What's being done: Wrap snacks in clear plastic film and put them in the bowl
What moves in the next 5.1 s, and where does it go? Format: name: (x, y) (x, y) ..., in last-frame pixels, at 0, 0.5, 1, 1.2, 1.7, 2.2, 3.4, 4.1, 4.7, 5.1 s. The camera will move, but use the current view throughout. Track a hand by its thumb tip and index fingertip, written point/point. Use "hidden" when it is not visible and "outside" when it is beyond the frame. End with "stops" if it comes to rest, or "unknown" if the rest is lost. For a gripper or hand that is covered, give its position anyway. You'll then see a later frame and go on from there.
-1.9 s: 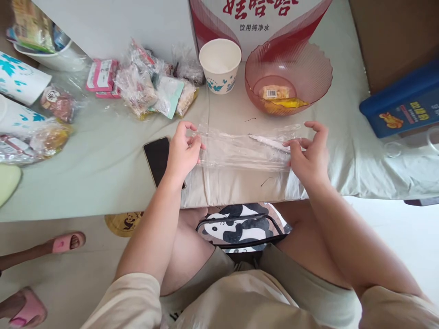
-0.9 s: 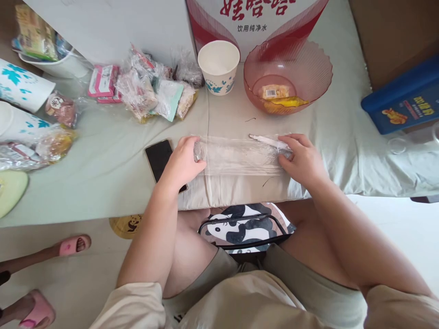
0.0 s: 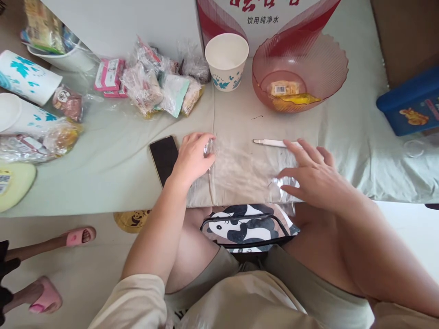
clear plastic film sheet: (244, 174) (247, 184) (242, 185) (236, 167) (252, 162) (245, 162) (247, 168) (242, 170) (236, 167) (240, 168)
left hand: (207, 153)/(215, 140) (218, 151)/(224, 142) (215, 145)/(218, 138) (203, 133)/(206, 133) (234, 154)/(227, 126) (229, 159)/(230, 140) (228, 133)/(221, 143) (233, 136)/(222, 146) (225, 131)/(216, 141) (225, 132)/(217, 142)
right hand: (281, 183)/(279, 181) (268, 170)/(271, 169) (259, 177)/(256, 180) (261, 166)/(265, 170) (269, 153)/(276, 142) (261, 165)/(256, 157) (268, 154)/(272, 151) (268, 152)/(269, 151) (261, 162)/(262, 149) (261, 171)/(261, 146)

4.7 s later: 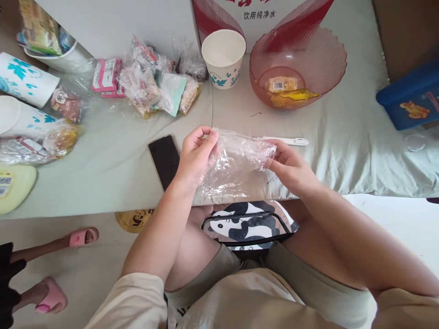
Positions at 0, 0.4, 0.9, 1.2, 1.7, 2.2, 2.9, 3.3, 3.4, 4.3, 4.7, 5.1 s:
clear plastic film sheet: (235, 164) (239, 166) (248, 173) (258, 169) (240, 162) (244, 163) (250, 167) (251, 166) (249, 166) (251, 165) (266, 154) (253, 146)
left hand: (222, 129)/(214, 140) (223, 130)/(215, 141) (223, 145)/(227, 130) (233, 160)/(240, 144) (225, 135)/(225, 141) (231, 145)/(235, 148) (231, 148)/(235, 150) (231, 154)/(239, 155) (229, 153)/(239, 157) (225, 140)/(232, 148) (255, 156)/(252, 155) (250, 151)/(241, 150)
right hand: (260, 159)/(261, 146) (260, 169)/(259, 144) (273, 144)/(269, 147) (274, 143)/(274, 147) (274, 146)/(276, 146) (278, 144)/(281, 146) (288, 135)/(286, 139) (276, 141)/(276, 135) (273, 142)/(274, 145) (266, 155)/(272, 136) (291, 130)/(285, 128) (266, 151)/(270, 154)

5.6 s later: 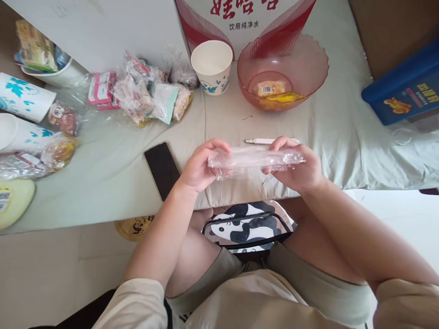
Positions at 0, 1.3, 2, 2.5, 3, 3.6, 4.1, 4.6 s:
clear plastic film sheet: (254, 161) (245, 159) (222, 86) (206, 35) hidden hidden hidden hidden
mint green snack packet: (164, 102) (164, 102) (164, 102) (164, 102) (164, 102) (161, 105) (215, 121) (262, 128)
clear plastic film sheet: hidden hidden hidden hidden hidden (160, 110) (214, 127) (250, 139)
film-wrapped yellow snack: (182, 103) (182, 103) (182, 103) (182, 103) (182, 103) (190, 108) (197, 112) (200, 125)
left hand: (223, 151)/(225, 152) (253, 167)/(251, 166) (230, 150)/(212, 164) (230, 157)/(211, 170) (230, 157)/(208, 172) (227, 159)/(207, 176) (224, 158)/(208, 174) (232, 150)/(212, 167)
right hand: (280, 143)/(275, 152) (252, 159)/(255, 160) unknown

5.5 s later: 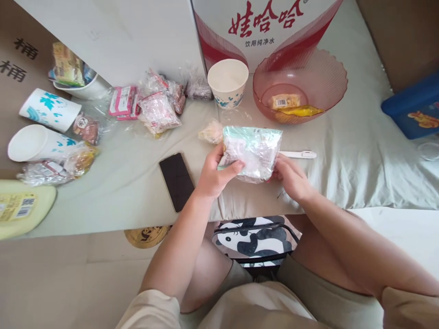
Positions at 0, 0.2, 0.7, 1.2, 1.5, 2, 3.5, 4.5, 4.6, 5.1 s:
mint green snack packet: (251, 152) (211, 138) (211, 151) (261, 171) (256, 165) (248, 157) (272, 168) (257, 174) (265, 163) (274, 163)
clear plastic film sheet: (251, 157) (214, 143) (212, 156) (263, 178) (256, 168) (250, 160) (272, 172) (254, 174) (261, 167) (260, 166)
white craft knife: (296, 154) (296, 154) (296, 154) (296, 154) (296, 154) (284, 152) (299, 146) (307, 152) stops
left hand: (247, 162)/(240, 152) (205, 150)/(208, 137) (204, 159)/(203, 147) (264, 176)/(260, 159) (259, 161)/(255, 153) (255, 167)/(243, 148) (267, 184)/(261, 158) (233, 159)/(232, 153) (230, 161)/(228, 149) (226, 162)/(230, 165)
right hand: (267, 161)/(261, 171) (243, 166)/(244, 171) (240, 161)/(234, 160) (273, 159)/(263, 150) (266, 175)/(263, 155) (290, 156)/(287, 146) (304, 153)/(303, 145) (294, 162)/(283, 165) (312, 153)/(298, 153) (287, 168)/(281, 166)

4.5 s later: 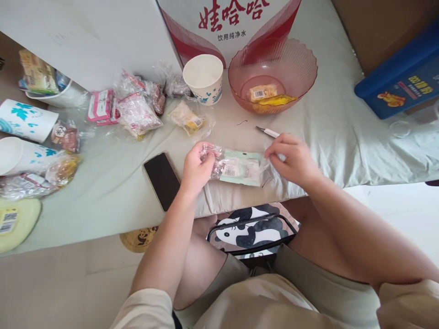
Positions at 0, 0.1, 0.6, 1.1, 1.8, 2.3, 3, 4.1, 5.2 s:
mint green snack packet: (240, 167) (247, 155) (255, 155) (250, 161) (254, 159) (303, 114) (281, 67) stops
clear plastic film sheet: (237, 167) (243, 160) (241, 159) (247, 166) (234, 177) (242, 170) (237, 167) (247, 186) (234, 155)
left hand: (215, 154)/(214, 149) (213, 157)/(210, 145) (208, 158)/(212, 161) (229, 174)/(229, 156) (226, 155)/(219, 165) (214, 153)/(213, 160) (214, 154)/(214, 163) (215, 169)/(204, 166) (167, 139)/(156, 136)
right hand: (273, 152)/(263, 156) (289, 142)/(277, 143) (267, 158)/(262, 157) (261, 177)/(265, 187) (254, 168)/(247, 148) (307, 120)/(327, 95) (304, 81)/(299, 75) (266, 143)/(268, 154) (297, 132)/(303, 123)

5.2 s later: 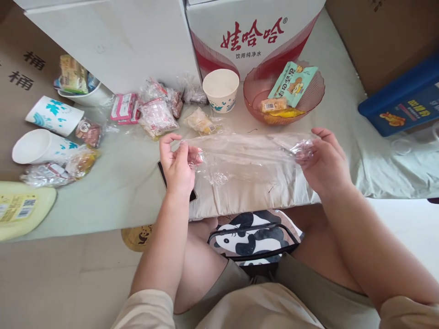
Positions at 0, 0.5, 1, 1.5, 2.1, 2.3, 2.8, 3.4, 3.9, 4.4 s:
clear plastic film sheet: (247, 158) (241, 164) (243, 165) (249, 168) (249, 176) (250, 173) (252, 162) (244, 186) (245, 176) (242, 171)
left hand: (187, 140)/(178, 137) (198, 140)/(184, 143) (192, 140)/(189, 144) (213, 157)/(214, 151) (203, 146)/(203, 160) (215, 160)/(206, 155) (214, 152)/(209, 157) (238, 170)/(230, 177) (216, 152)/(246, 169) (241, 165)/(239, 162)
right hand: (307, 141)/(312, 134) (283, 156)/(296, 140) (294, 149)/(291, 147) (293, 149)/(291, 146) (292, 151)/(296, 156) (287, 151)/(297, 152) (291, 145)/(298, 143) (252, 188)/(247, 177) (251, 172)/(253, 178) (249, 168)/(248, 167)

